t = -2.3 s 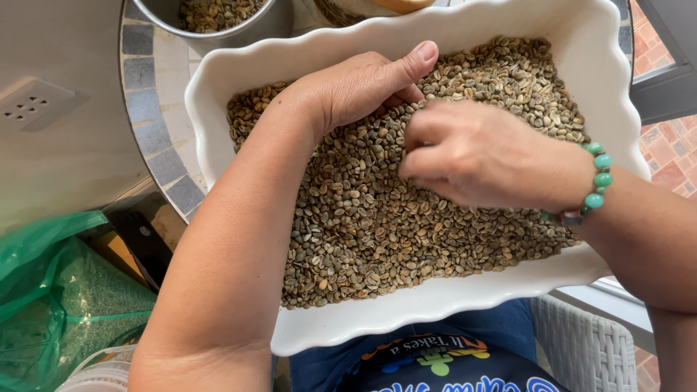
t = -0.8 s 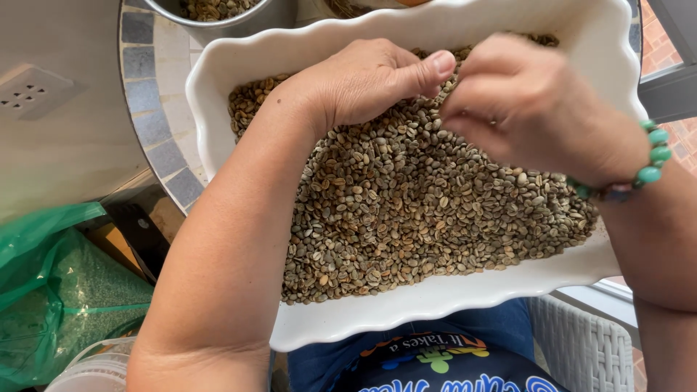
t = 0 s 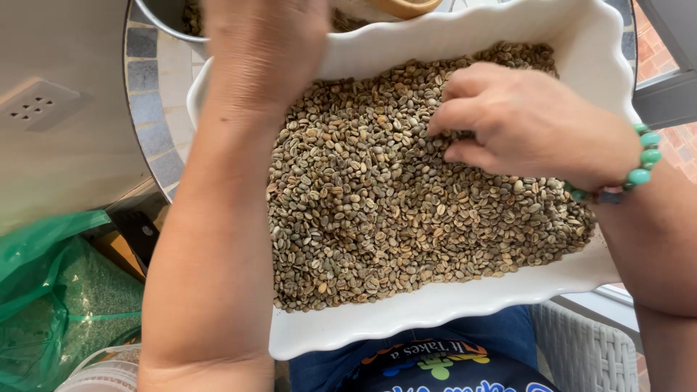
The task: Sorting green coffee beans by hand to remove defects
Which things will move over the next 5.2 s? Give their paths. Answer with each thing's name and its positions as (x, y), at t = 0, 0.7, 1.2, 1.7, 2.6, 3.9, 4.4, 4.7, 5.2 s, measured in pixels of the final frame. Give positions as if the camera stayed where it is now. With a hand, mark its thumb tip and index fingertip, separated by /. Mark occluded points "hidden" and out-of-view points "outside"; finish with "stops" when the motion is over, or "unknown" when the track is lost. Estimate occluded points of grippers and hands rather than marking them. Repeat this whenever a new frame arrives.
right hand: (447, 148)/(441, 126) (442, 152)/(439, 148) (472, 127)/(456, 117) (463, 150)/(432, 125) (502, 120)/(466, 61) (472, 91)/(456, 76) (438, 121)/(425, 109) (446, 155)/(411, 142) (405, 191)/(389, 182)

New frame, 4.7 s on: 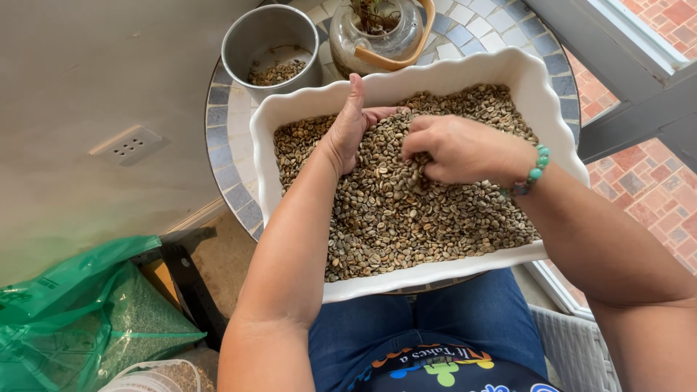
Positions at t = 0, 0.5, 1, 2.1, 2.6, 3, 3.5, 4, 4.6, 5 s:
left hand: (345, 74)/(409, 114) (353, 73)/(407, 113) (353, 75)/(405, 113) (356, 73)/(417, 120) (357, 73)/(416, 118) (359, 75)/(414, 122) (362, 76)/(416, 123) (361, 77)/(411, 120) (366, 77)/(421, 124) (362, 79)/(411, 120)
right hand: (427, 165)/(401, 157) (396, 189)/(383, 180) (417, 142)/(409, 139) (399, 144)/(400, 139) (432, 134)/(427, 134) (408, 159)/(400, 149) (397, 153)/(403, 151) (400, 166)/(395, 165) (416, 166)/(419, 164) (414, 183)/(414, 180)

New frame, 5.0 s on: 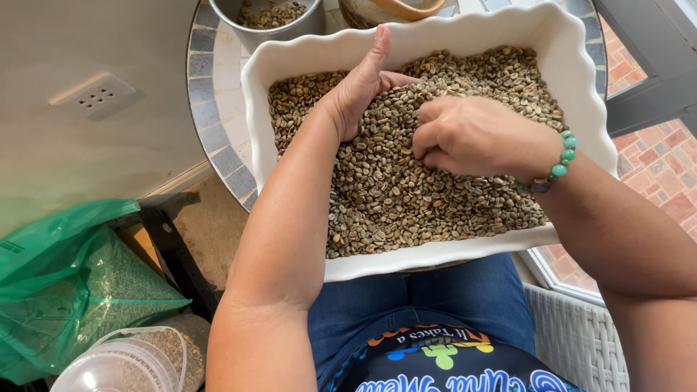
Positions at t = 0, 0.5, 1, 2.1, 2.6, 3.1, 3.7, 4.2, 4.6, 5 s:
left hand: (378, 29)/(425, 85) (376, 30)/(424, 85) (378, 28)/(431, 89) (380, 26)/(423, 85) (386, 29)/(420, 88) (388, 31)/(418, 89) (390, 31)/(413, 93) (389, 33)/(406, 91) (390, 32)/(412, 87) (393, 28)/(416, 89)
right hand: (424, 157)/(424, 154) (384, 193)/(392, 193) (448, 109)/(441, 108) (448, 198)/(429, 204) (494, 112)/(457, 102) (490, 130)/(472, 102) (448, 152)/(422, 112) (509, 93)/(499, 54) (463, 104)/(459, 96) (430, 143)/(423, 136)

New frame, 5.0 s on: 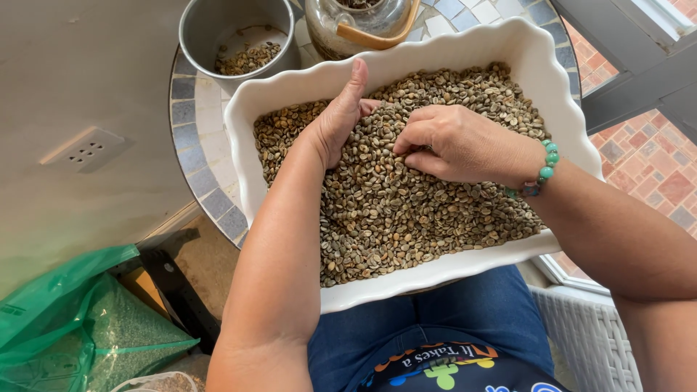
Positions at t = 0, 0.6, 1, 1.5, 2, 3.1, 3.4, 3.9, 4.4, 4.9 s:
round grey metal tin: (239, 37) (239, 37) (239, 37) (239, 37) (239, 37) (239, 37) (239, 37) (225, 12) (321, 134) (305, 122)
left hand: (354, 60)/(388, 110) (422, 125)/(423, 123) (407, 100)/(409, 101) (257, 55)/(256, 69) (258, 59)/(250, 61) (399, 87)/(403, 102) (326, 68)/(340, 58) (224, 70)/(241, 51) (300, 176)/(320, 180) (446, 183)/(431, 151)
right hand: (407, 160)/(398, 154) (419, 110)/(421, 113) (428, 107)/(428, 99) (493, 95)/(489, 93) (497, 103)/(493, 93) (459, 110)/(442, 78) (455, 103)/(441, 82) (464, 114)/(437, 92) (446, 120)/(420, 88) (468, 153)/(444, 131)

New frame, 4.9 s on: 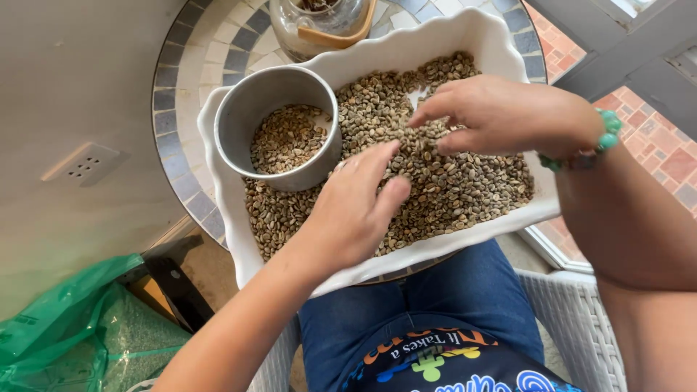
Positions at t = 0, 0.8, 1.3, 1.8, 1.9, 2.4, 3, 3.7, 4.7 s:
left hand: (405, 173)/(396, 143) (367, 71)/(396, 130) (357, 83)/(405, 112) (358, 82)/(420, 107) (356, 83)/(419, 112) (354, 84)/(418, 109) (355, 84)/(418, 106) (358, 82)/(422, 102) (405, 98)/(402, 88)
right hand: (433, 143)/(412, 124) (457, 176)/(416, 114) (460, 160)/(416, 127) (423, 122)/(408, 109) (410, 124)/(401, 117) (405, 129)/(397, 128) (399, 130)/(398, 132) (396, 133)/(399, 132) (433, 61)/(421, 70)

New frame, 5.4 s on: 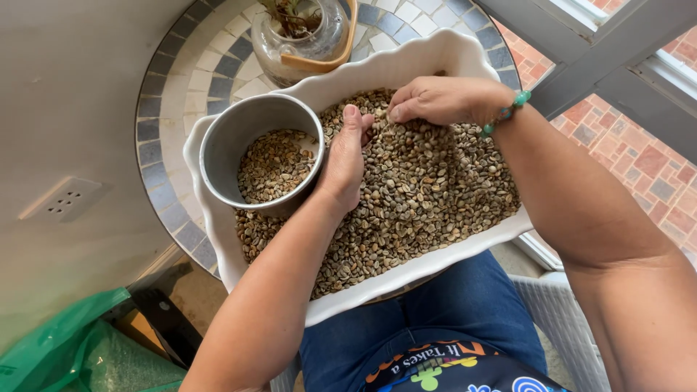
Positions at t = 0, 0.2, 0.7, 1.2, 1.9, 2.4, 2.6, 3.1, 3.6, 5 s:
left hand: (348, 106)/(372, 116) (341, 104)/(365, 114) (340, 108)/(371, 116) (387, 125)/(391, 120) (372, 120)/(382, 122) (348, 105)/(381, 118) (342, 105)/(381, 143) (333, 105)/(383, 114) (335, 109)/(386, 118) (349, 107)/(402, 117)
right hand: (394, 119)/(394, 127) (387, 139)/(375, 135) (421, 199)/(390, 169) (421, 135)/(403, 143) (432, 192)/(403, 158) (413, 127)/(396, 124) (400, 127)/(392, 119) (395, 145)/(391, 148) (392, 134)/(393, 134) (408, 123)/(406, 124)

